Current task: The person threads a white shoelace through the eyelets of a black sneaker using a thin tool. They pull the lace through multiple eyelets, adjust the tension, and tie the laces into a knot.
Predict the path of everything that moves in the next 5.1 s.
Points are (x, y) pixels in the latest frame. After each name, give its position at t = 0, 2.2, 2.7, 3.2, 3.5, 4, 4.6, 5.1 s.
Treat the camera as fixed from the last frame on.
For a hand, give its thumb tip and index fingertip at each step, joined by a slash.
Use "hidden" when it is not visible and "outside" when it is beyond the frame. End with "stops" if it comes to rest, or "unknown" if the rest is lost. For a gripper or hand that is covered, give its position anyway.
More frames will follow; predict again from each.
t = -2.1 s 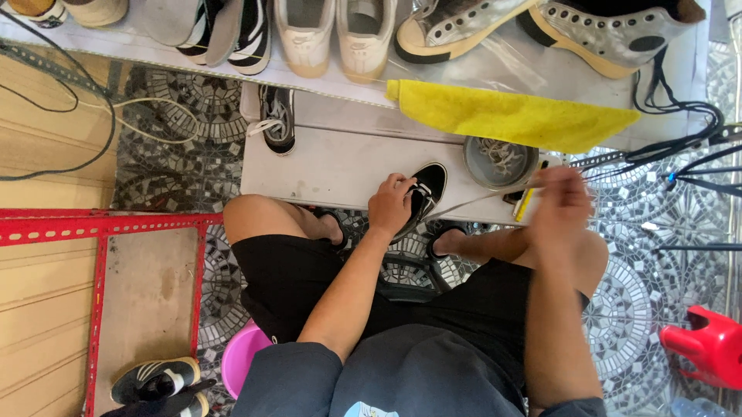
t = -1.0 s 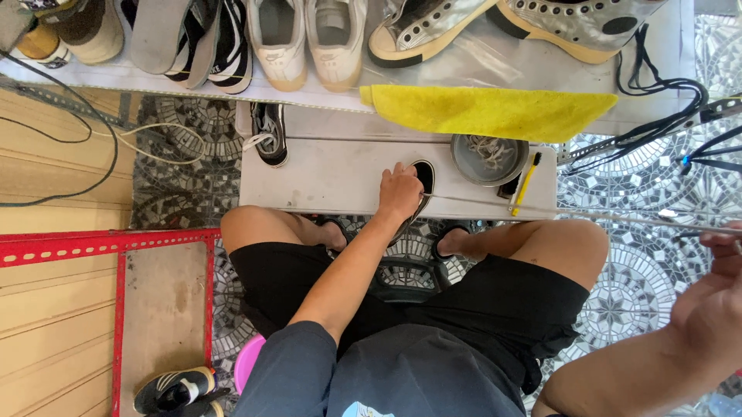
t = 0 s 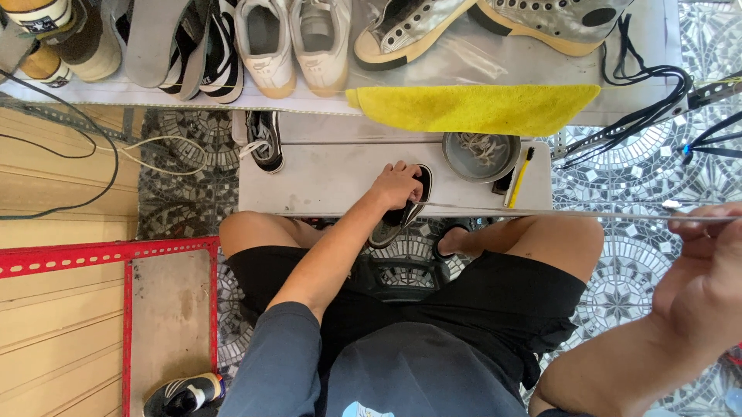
black sneaker: (403, 206) (403, 192) (402, 187) (402, 198) (403, 200) (410, 199) (402, 185) (401, 186)
white shoelace: (551, 212) (397, 167) (404, 166) (403, 175) (413, 180) (440, 160) (368, 188) (315, 215)
left hand: (407, 197)/(414, 204) (400, 162)/(401, 162) (403, 165)/(406, 158) (399, 167)/(407, 160) (416, 161)/(422, 150) (457, 156)/(466, 135) (340, 206)/(320, 192) (265, 254)/(222, 215)

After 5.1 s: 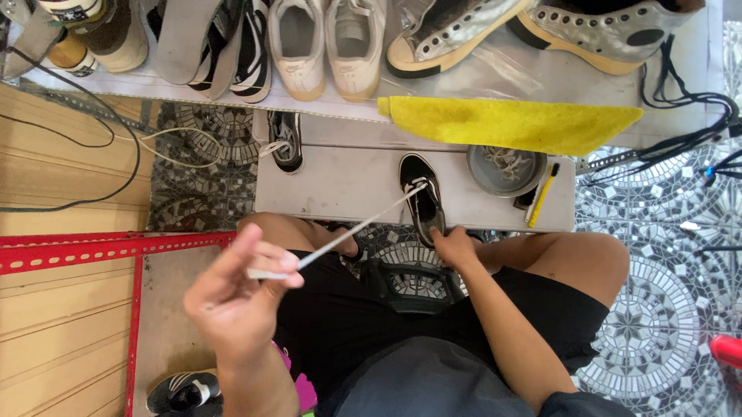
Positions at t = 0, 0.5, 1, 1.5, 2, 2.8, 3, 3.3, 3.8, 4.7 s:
white shoelace: (348, 234) (374, 266) (361, 261) (359, 256) (358, 257) (353, 292) (358, 298) (384, 237) (474, 222) (429, 213)
left hand: (294, 272)/(253, 229) (314, 358)/(316, 359) (293, 323)/(294, 333) (294, 316)/(293, 326) (296, 322)/(296, 328) (291, 349)/(312, 358) (306, 340)/(327, 343) (390, 208)/(392, 201) (400, 200)/(399, 193) (400, 195)/(402, 191)
right hand: (431, 228)/(452, 233) (412, 198)/(395, 204) (429, 176)/(420, 179) (419, 181)/(428, 185) (420, 178)/(411, 199) (362, 282)/(363, 285) (366, 293)/(370, 296) (394, 252)/(394, 258) (585, 270)/(569, 268) (459, 195)/(457, 189)

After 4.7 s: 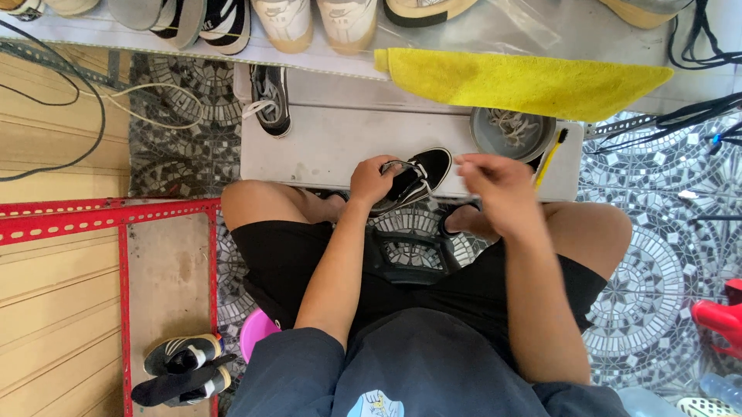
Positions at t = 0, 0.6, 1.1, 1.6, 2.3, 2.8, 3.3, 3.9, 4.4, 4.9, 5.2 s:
white shoelace: (429, 185) (413, 165) stops
left hand: (398, 164)/(399, 159) (395, 159)/(397, 155) (391, 158)/(395, 154) (391, 159)/(396, 154) (394, 158)/(396, 154) (401, 164)/(400, 161) (401, 172)/(402, 160) (401, 175)/(405, 163) (396, 179)/(406, 167) (407, 173)/(408, 161) (397, 164)/(404, 159)
right hand: (463, 166)/(461, 159) (416, 176)/(414, 175) (410, 167)/(410, 168) (411, 167)/(410, 168) (412, 168)/(411, 169) (413, 169)/(414, 170) (410, 169)/(409, 170) (410, 169)/(408, 169) (408, 169)/(405, 169) (411, 169)/(409, 170) (411, 171)/(412, 169)

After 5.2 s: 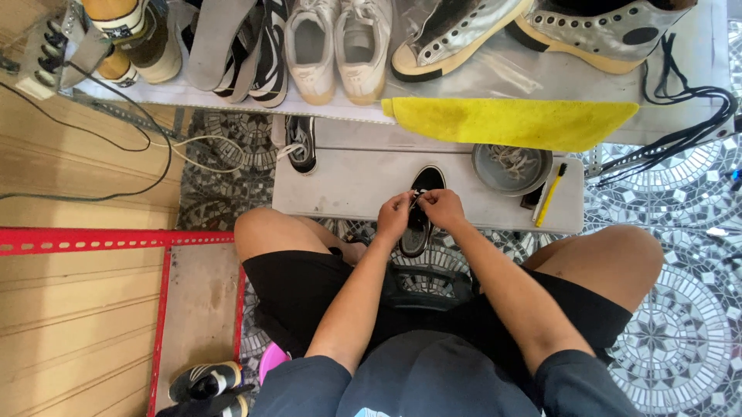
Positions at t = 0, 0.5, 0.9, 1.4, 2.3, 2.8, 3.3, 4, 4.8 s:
left hand: (406, 196)/(413, 192) (395, 198)/(396, 196) (412, 194)/(409, 196) (410, 191)/(408, 198) stops
right hand: (420, 202)/(421, 201) (420, 201)/(420, 200) (419, 205)/(421, 203) (418, 203)/(420, 204) (418, 199)/(418, 202) (418, 199)/(417, 201) (418, 199)/(418, 201) (425, 195)/(426, 203) (436, 188)/(440, 198)

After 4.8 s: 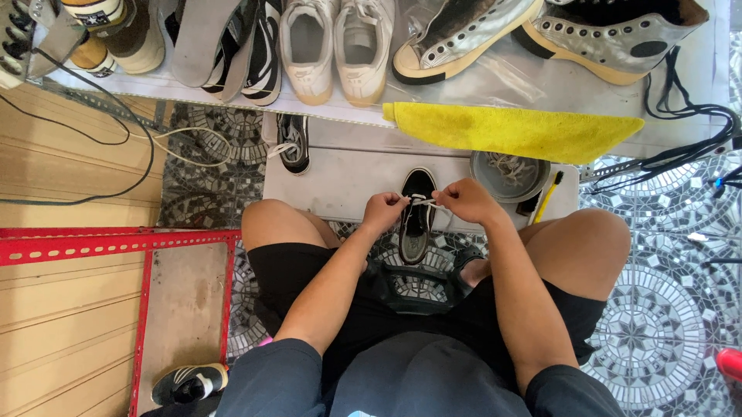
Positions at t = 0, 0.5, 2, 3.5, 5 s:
white shoelace: (427, 203) (445, 194) (441, 187) (438, 187) (440, 181)
right hand: (436, 196)/(439, 206) (484, 172)/(485, 191) (467, 169)/(473, 169) (463, 161)/(463, 161) (463, 161)/(466, 170)

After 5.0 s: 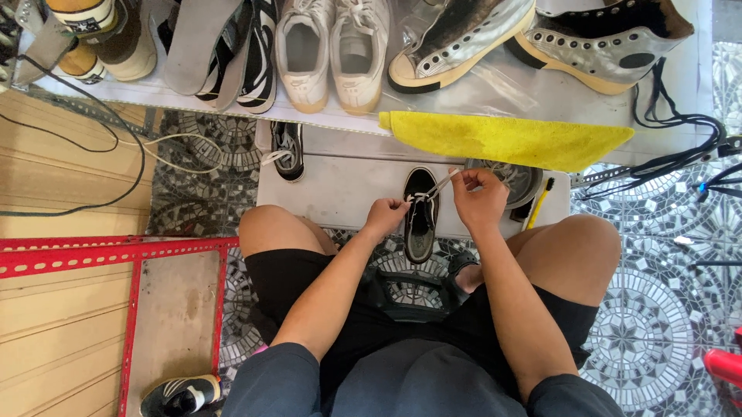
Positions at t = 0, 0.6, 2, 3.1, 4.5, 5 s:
right hand: (457, 169)/(460, 178) (464, 167)/(463, 178) (453, 186)/(469, 145) (447, 185)/(456, 151) (458, 177)/(450, 153) (456, 176)/(448, 154)

